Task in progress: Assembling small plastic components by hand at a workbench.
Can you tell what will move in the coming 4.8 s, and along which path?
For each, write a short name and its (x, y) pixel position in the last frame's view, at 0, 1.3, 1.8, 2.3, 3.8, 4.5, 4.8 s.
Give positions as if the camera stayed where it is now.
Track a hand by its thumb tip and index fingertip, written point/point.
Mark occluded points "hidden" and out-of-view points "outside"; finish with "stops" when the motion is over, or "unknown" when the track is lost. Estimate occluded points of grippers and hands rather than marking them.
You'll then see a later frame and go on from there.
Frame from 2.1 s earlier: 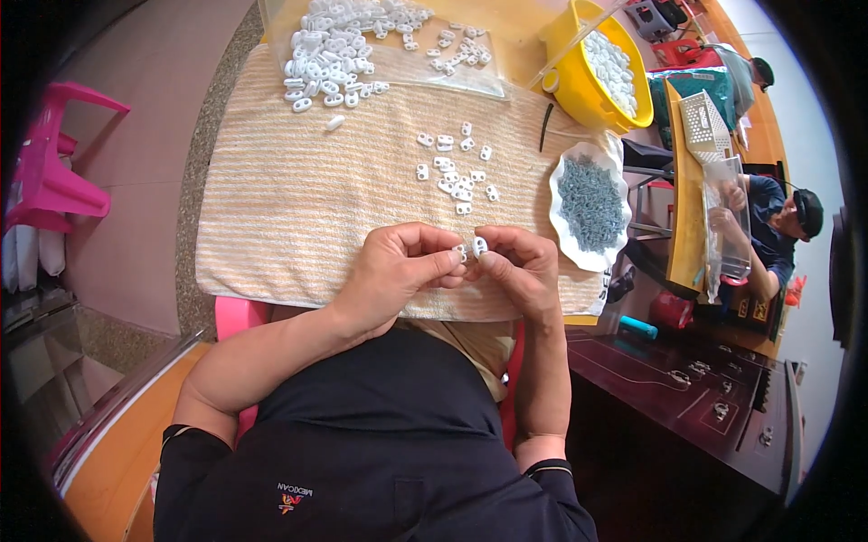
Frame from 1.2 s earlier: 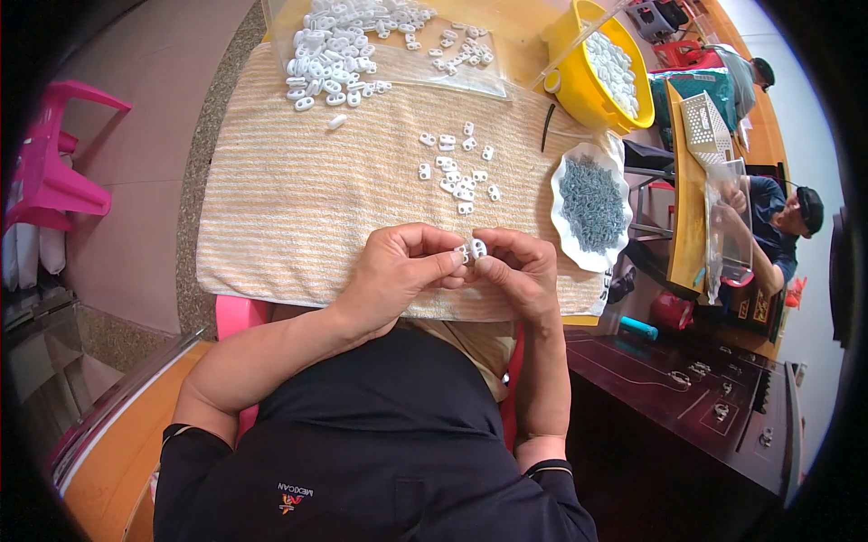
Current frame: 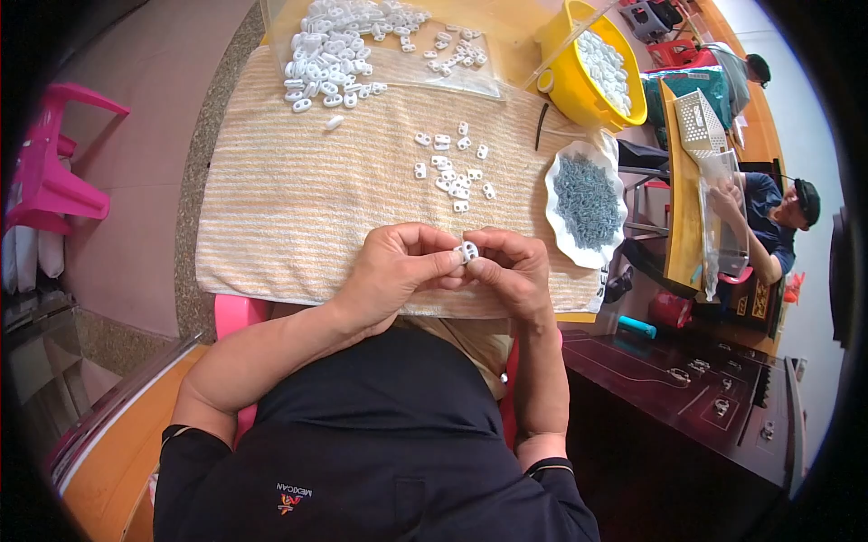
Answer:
white oval plastic cord-lock shell: (469, 251) (472, 264) (463, 250) (457, 264) (469, 282) (530, 249) hidden
left hand: (456, 255)/(460, 247) (466, 268)/(453, 263) (457, 252)/(451, 250) (454, 262)/(444, 260) (468, 276)/(459, 278) stops
right hand: (471, 261)/(466, 237) (471, 282)/(464, 257) (462, 265)/(452, 237) (459, 274)/(448, 247) (467, 283)/(463, 272) (531, 254)/(530, 239) (613, 164)/(610, 154)

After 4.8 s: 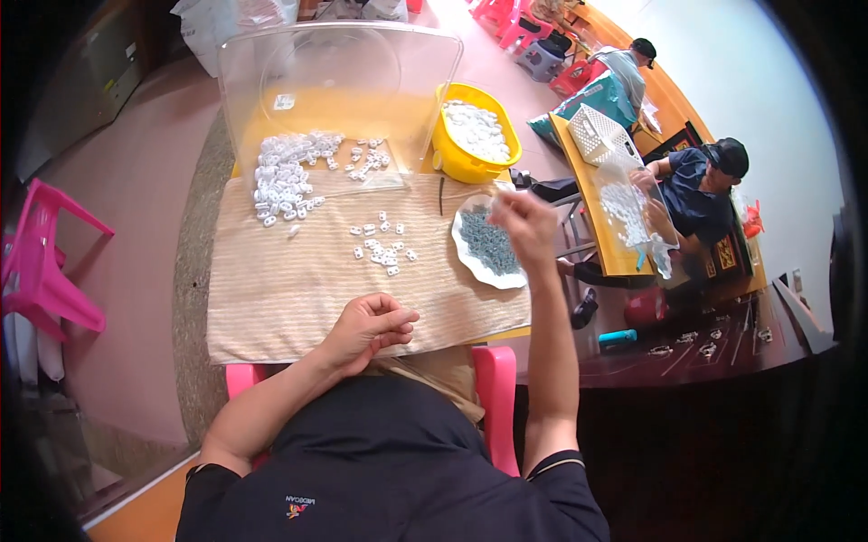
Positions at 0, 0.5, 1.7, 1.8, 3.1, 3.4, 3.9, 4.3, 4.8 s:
white two-hole plastic insert: (399, 229) (399, 229) (395, 289) (396, 289) (406, 307) stops
left hand: (406, 311)/(403, 314) (407, 307)/(403, 310) (389, 287)/(396, 291) (390, 288)/(396, 292) (399, 301)/(404, 307) stops
right hand: (497, 201)/(495, 195) (451, 227)/(446, 218) (400, 295)/(400, 284) (401, 296)/(401, 286) (486, 281)/(496, 267) (482, 284)/(492, 267) (481, 282)/(486, 270) (484, 283)/(487, 276) (492, 278)/(495, 273)

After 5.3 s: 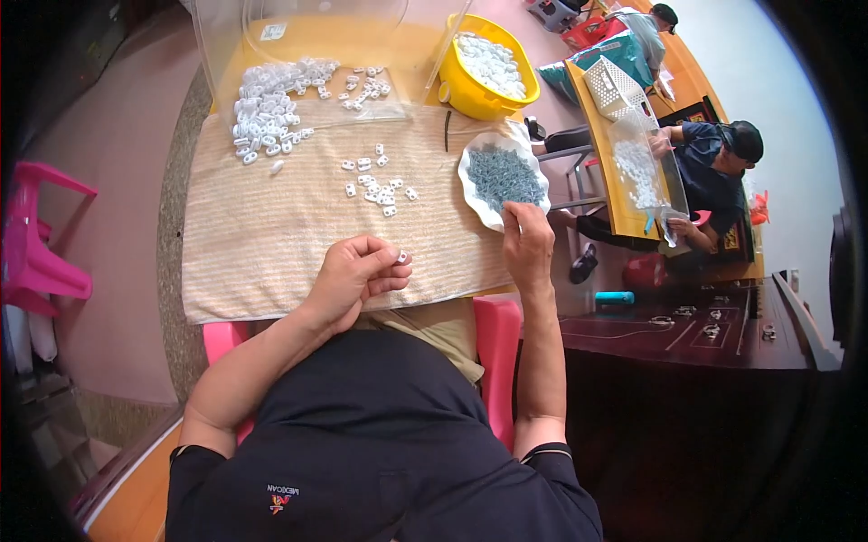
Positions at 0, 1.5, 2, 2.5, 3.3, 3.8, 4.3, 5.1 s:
right hand: (510, 212)/(510, 205) (414, 251)/(413, 248) (412, 253)/(408, 251) (413, 247)/(408, 260) (410, 251)/(403, 254) (411, 251)/(404, 260) (412, 255)/(407, 262) (491, 207)/(494, 200)

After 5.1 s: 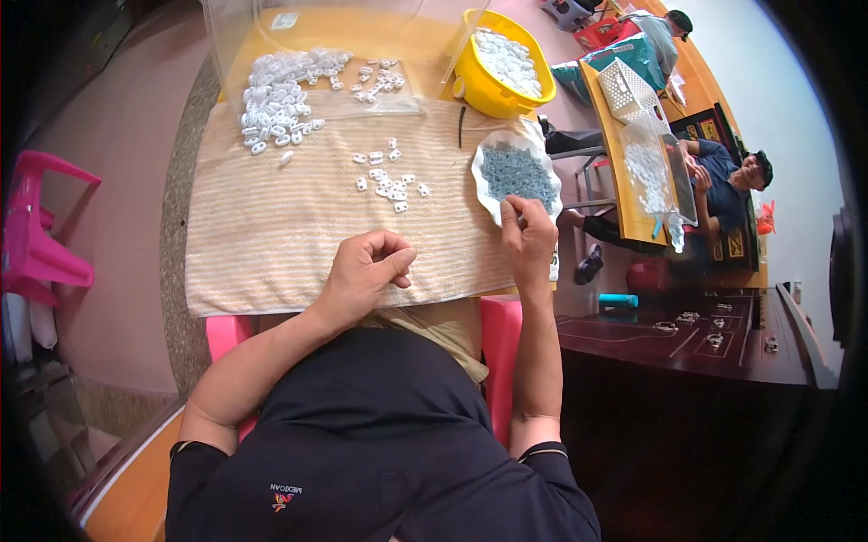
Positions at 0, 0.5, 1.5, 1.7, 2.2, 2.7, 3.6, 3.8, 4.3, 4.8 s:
white two-hole plastic insert: hidden hidden (423, 252) (420, 250) (408, 242) (410, 250) stops
tiny grey metal spring: (505, 199) (417, 249) hidden hidden hidden (416, 247) (416, 251) stops
left hand: (413, 253)/(412, 257) (410, 250)/(415, 254) (411, 249)/(413, 243) (410, 250)/(412, 243) (403, 243)/(410, 231) (405, 252)/(410, 242) stops
right hand: (504, 206)/(507, 199) (422, 257)/(418, 245) (386, 511)/(408, 485) (377, 491)/(397, 458) (418, 251)/(415, 243) (422, 249)/(418, 247) (420, 250)/(419, 254) (419, 252)/(418, 257) (421, 251)/(416, 256) (429, 252)/(420, 245)

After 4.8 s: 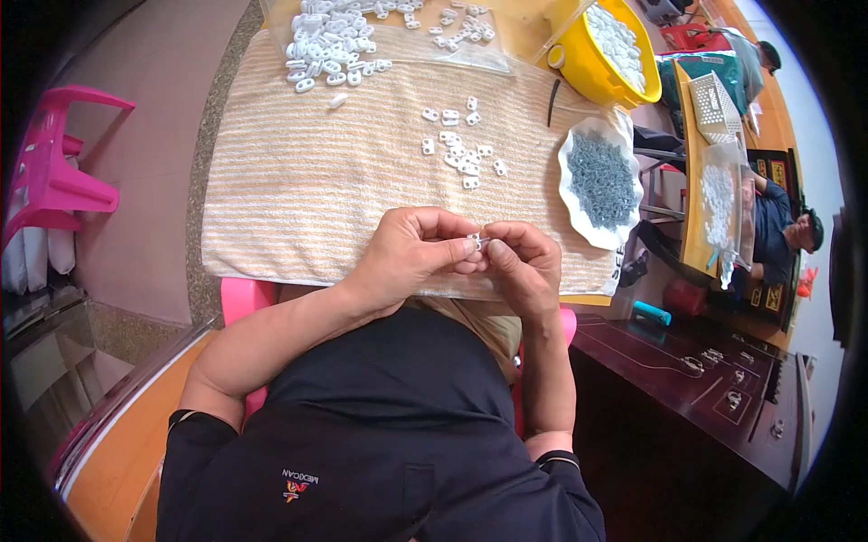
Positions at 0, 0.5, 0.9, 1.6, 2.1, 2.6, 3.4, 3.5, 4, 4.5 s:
white two-hole plastic insert: (475, 241) (475, 242) (474, 236) (468, 214) hidden hidden (466, 221) stops
white oval plastic cord-lock shell: (336, 102) (336, 102) (336, 102) (336, 102) (396, 108) (464, 122) (505, 192) (506, 193) (499, 211) (490, 218)
left hand: (471, 244)/(478, 234) (472, 244)/(479, 233) (471, 240)/(478, 226) (460, 217)/(465, 204) (472, 228)/(479, 217) (467, 225)/(473, 215) stops
right hand: (495, 243)/(485, 231) (490, 244)/(484, 232) (504, 231)/(500, 222) (453, 116)/(452, 106) (359, 105)/(350, 95) (465, 127)/(460, 107) (503, 206)/(502, 176) (502, 207)/(501, 177) (495, 224)/(496, 197) (488, 232)/(486, 202)

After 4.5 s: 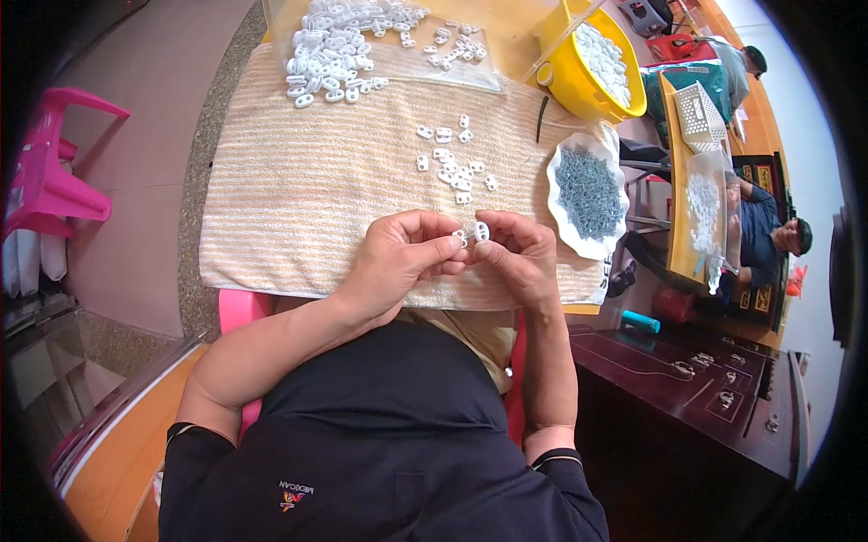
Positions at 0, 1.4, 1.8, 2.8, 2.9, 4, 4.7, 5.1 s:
white two-hole plastic insert: (460, 238) (461, 242) (461, 242) (463, 247) (463, 247) (468, 250) stops
white oval plastic cord-lock shell: (481, 232) (481, 234) (481, 235) (474, 244) (474, 244) (477, 247) stops
left hand: (455, 240)/(459, 230) (458, 243)/(461, 233) (458, 244)/(460, 235) (460, 247)/(463, 239) (460, 247)/(463, 239) (466, 253)/(467, 247) (464, 260)/(464, 254) (465, 259)/(457, 253)
right hand: (479, 246)/(477, 217) (480, 250)/(476, 218) (479, 250)/(477, 220) (472, 259)/(470, 228) (472, 260)/(470, 228) (475, 266)/(472, 235) (478, 272)/(474, 240) (477, 273)/(474, 238)

